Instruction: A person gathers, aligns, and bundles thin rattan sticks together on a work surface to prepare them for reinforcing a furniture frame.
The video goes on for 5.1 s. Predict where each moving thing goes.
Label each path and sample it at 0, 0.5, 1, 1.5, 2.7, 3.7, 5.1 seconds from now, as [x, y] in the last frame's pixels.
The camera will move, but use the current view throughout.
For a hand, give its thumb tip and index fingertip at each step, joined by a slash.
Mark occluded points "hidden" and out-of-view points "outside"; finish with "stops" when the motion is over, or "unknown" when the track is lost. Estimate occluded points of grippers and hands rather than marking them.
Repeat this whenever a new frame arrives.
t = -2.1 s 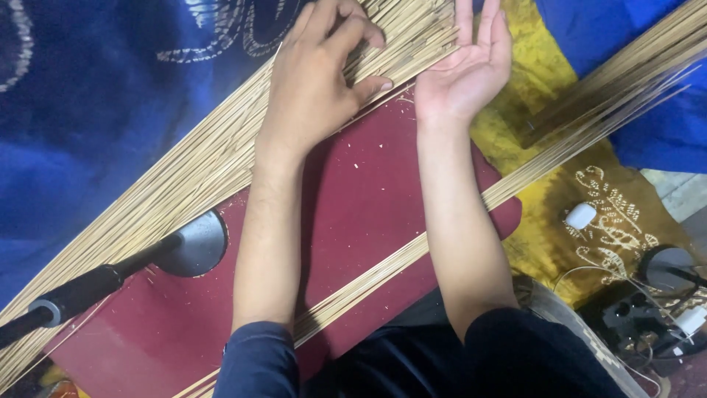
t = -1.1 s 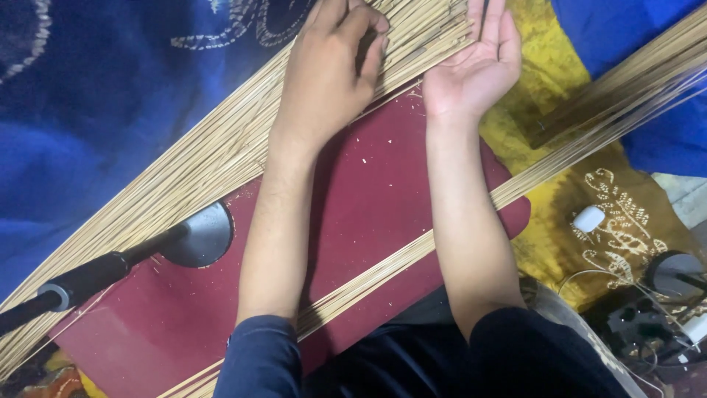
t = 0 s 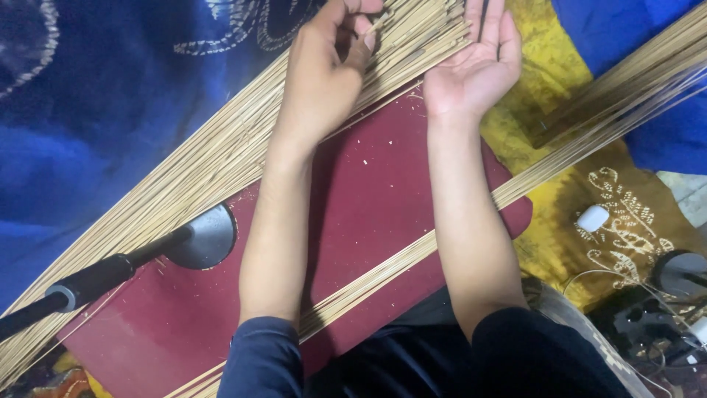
left hand: [368, 36]/[381, 10] [371, 34]/[389, 15] [379, 62]/[392, 24] [380, 46]/[385, 32] [381, 47]/[402, 21] [376, 42]/[390, 17] [381, 45]/[410, 15]
right hand: [507, 19]/outside [509, 18]/outside [508, 18]/outside [505, 19]/outside [504, 18]/outside [488, 15]/outside [455, 5]/[447, 15]

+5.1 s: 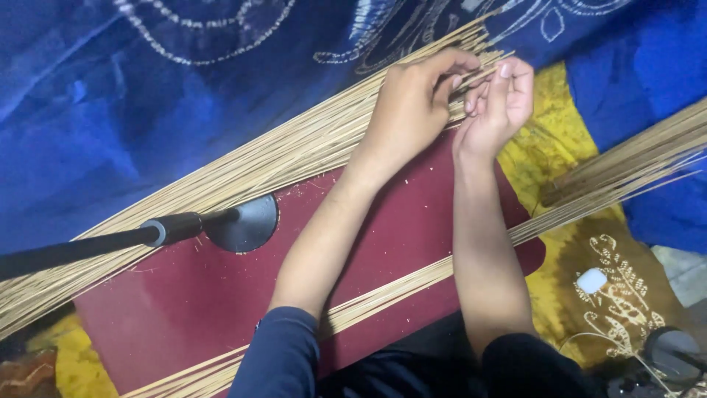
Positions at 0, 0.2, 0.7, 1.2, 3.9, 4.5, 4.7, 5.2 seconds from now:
single thin rattan stick: [276, 160] [280, 159] [278, 162] [284, 162] [476, 220] [478, 257] [488, 288] [516, 285]
left hand: [446, 83]/[478, 64] [451, 78]/[468, 60] [454, 78]/[470, 66] [413, 109]/[431, 114] [407, 191]/[408, 194] [397, 210]/[396, 213] [407, 222]/[409, 223] [435, 246]/[441, 242]
right hand: [508, 66]/[499, 72] [507, 65]/[500, 65] [496, 70]/[492, 52] [515, 66]/[508, 67] [593, 265]/[580, 241] [596, 327]/[571, 310] [583, 388]/[554, 349] outside

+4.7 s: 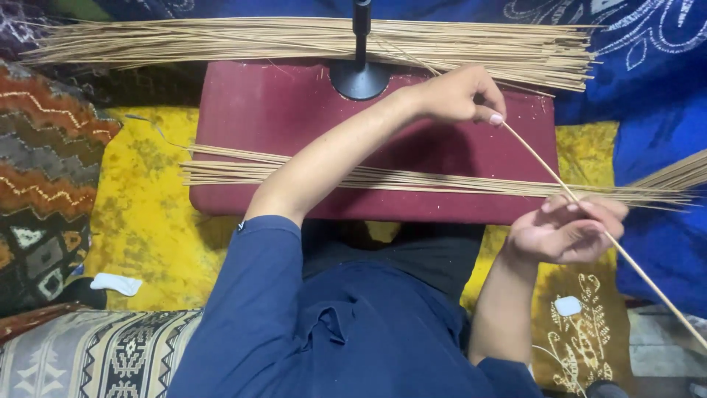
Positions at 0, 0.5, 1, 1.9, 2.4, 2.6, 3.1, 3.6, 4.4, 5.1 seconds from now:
single thin rattan stick: [550, 171] [574, 170] [475, 173] [462, 186] [427, 187] [422, 183] [408, 196] [393, 171] [279, 158] [286, 161]
left hand: [501, 123]/[501, 125] [527, 127]/[530, 130] [300, 109]/[302, 112] [285, 158]/[293, 160] [187, 160]/[188, 157] [181, 162]/[170, 158] [183, 154]/[177, 151] [280, 158]/[280, 158] [263, 158]/[264, 158] [333, 168]/[332, 165]
right hand: [606, 226]/[587, 213] outside/[675, 327] unknown

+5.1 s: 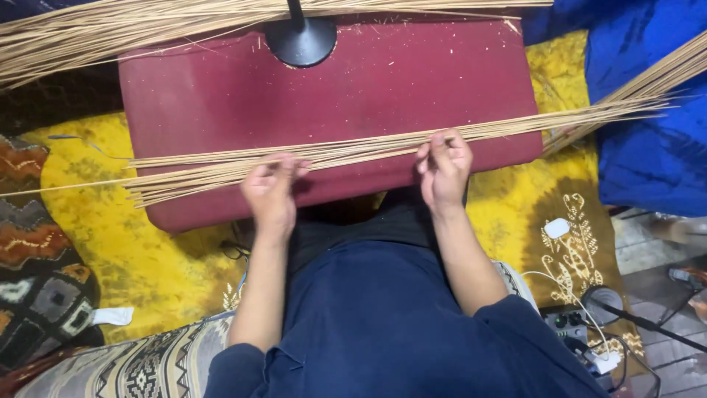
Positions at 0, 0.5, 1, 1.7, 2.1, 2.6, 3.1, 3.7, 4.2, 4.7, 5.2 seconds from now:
single thin rattan stick: [237, 164] [228, 163] [247, 162] [319, 162] [302, 162] [342, 161] [341, 158] [347, 151] [368, 142] [380, 130] [406, 132]
left hand: [292, 158]/[290, 155] [297, 158]/[295, 153] [284, 161]/[287, 158] [302, 162]/[302, 158] [314, 160]/[313, 155] [328, 161]/[325, 157] [323, 162]/[320, 157] [316, 149]/[315, 146] [322, 146]/[320, 142] [277, 139]/[278, 138] [287, 142]/[286, 140]
right hand: [440, 133]/[433, 139] [473, 133]/[472, 142] [504, 125]/[509, 132] [457, 128]/[459, 140] [439, 135]/[433, 143] [412, 142]/[405, 148] [418, 138]/[411, 146] [406, 132]/[399, 141] [399, 127]/[393, 135] [418, 116]/[410, 123] [417, 121]/[411, 126]

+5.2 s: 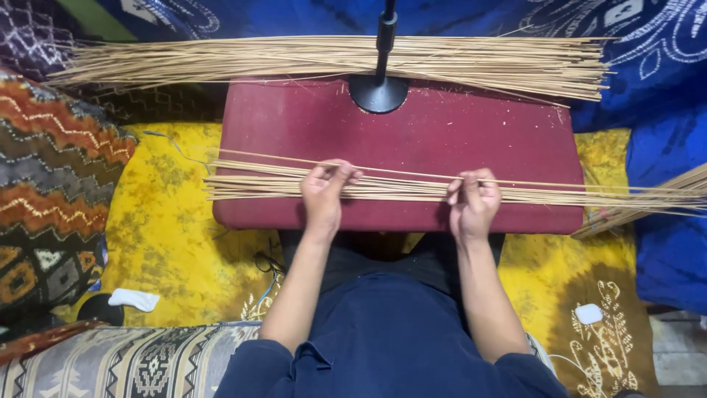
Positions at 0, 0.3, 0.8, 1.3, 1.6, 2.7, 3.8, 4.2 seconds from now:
single thin rattan stick: [458, 178] [434, 180] [409, 183] [414, 203] [422, 205] [416, 230] [356, 149] [356, 157]
left hand: [353, 166]/[351, 164] [341, 168]/[341, 170] [246, 174]/[246, 174] [213, 191]/[197, 187] [209, 198]/[189, 193] [176, 210]/[152, 206] [374, 197]/[374, 186] [363, 195]/[367, 183]
right hand: [469, 171]/[462, 175] [467, 174]/[461, 176] [535, 181]/[529, 188] [555, 192]/[578, 194] [565, 202]/[582, 208] [578, 232]/[618, 240] [443, 232]/[440, 231] [411, 241]/[410, 242]

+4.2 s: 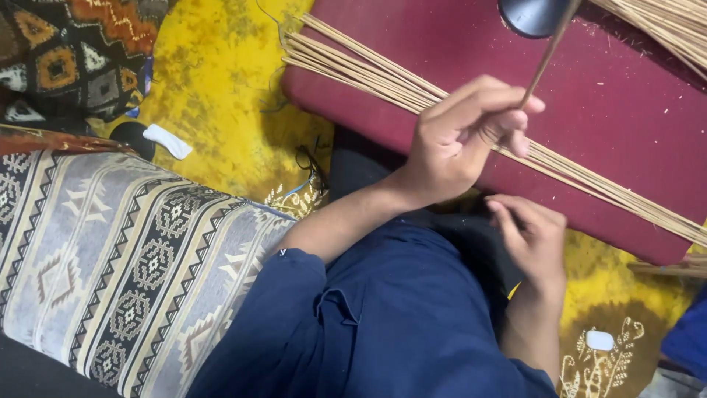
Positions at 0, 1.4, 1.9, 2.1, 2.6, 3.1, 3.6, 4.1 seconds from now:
single thin rattan stick: [544, 66] [555, 187] [509, 144] [514, 140] [522, 137] [525, 138] [527, 134] hidden
left hand: [518, 124]/[536, 109] [317, 69]/[321, 65] [290, 39]/[289, 32] [291, 42]/[288, 33] [285, 34]/[286, 29] [297, 32]/[292, 21] [295, 31]/[290, 21] [292, 28]/[284, 17]
right hand: [493, 203]/[490, 203] [692, 277]/[673, 256] [638, 195]/[625, 190] [609, 173]/[599, 174] [583, 154]/[578, 155] [587, 157]/[584, 156] [586, 156]/[584, 157] [546, 167]/[535, 191]

